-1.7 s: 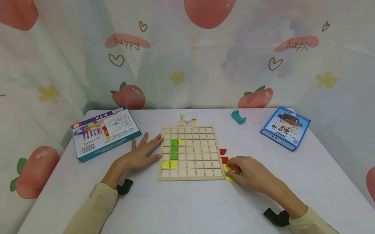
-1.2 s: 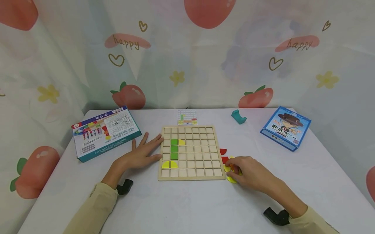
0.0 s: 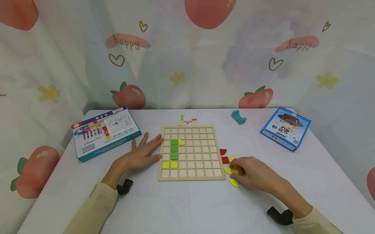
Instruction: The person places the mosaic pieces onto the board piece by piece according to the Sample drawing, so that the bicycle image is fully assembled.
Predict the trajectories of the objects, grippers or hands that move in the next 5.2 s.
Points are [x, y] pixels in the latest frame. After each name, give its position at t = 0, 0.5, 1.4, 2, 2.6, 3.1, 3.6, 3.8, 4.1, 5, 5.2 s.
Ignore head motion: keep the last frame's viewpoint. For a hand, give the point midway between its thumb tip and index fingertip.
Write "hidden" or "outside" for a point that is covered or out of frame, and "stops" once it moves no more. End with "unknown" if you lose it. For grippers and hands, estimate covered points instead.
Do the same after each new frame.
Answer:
yellow quarter-circle piece: [228, 170] [228, 170] [213, 168] [194, 167] [179, 168] [169, 171] [166, 172] stops
right hand: [235, 174] [236, 172] [222, 170] [203, 170] [188, 171] [179, 173] [176, 174] [176, 174] [175, 174] [176, 173] [181, 173]

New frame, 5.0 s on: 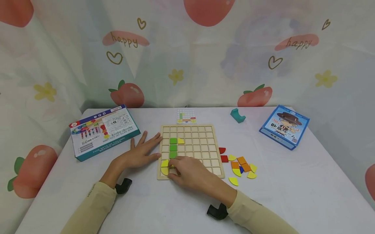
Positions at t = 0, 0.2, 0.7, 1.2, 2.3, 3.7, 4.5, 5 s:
right hand: [175, 172] [179, 172] [200, 172] [221, 173] [239, 184] [236, 185] stops

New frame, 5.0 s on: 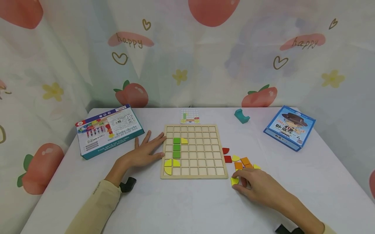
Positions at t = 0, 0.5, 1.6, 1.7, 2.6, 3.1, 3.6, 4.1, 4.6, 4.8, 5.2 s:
yellow quarter-circle piece: [234, 181] [229, 181] [206, 172] [204, 171] [182, 170] [176, 170] stops
right hand: [239, 184] [233, 184] [211, 174] [208, 174] [186, 171] [181, 172] [181, 172] [181, 172] [184, 171] [188, 171] [197, 170]

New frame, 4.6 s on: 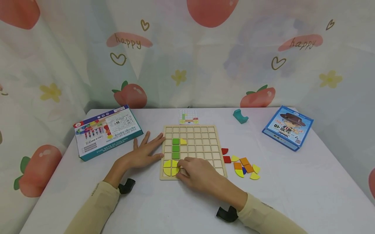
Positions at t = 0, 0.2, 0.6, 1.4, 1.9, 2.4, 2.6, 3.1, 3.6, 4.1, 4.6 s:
right hand: [184, 171] [187, 171] [196, 171] [220, 168] [240, 167] [247, 168] [247, 167] [247, 167] [246, 167] [245, 168] [242, 169]

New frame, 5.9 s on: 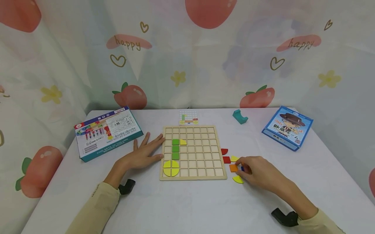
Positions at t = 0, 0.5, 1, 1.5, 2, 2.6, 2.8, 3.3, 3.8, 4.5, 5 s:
orange square piece: [233, 168] [234, 168] [228, 166] [217, 165] [209, 164] [197, 164] [194, 164] [186, 164] stops
right hand: [241, 170] [242, 170] [236, 168] [226, 167] [217, 167] [205, 166] [202, 166] [195, 166] [192, 166] [201, 165] [227, 161]

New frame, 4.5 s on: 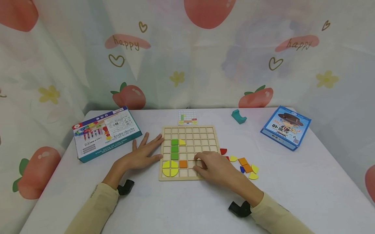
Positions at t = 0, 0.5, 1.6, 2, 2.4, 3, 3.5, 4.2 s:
right hand: [200, 165] [226, 161] [248, 163] [246, 160] [249, 160] stops

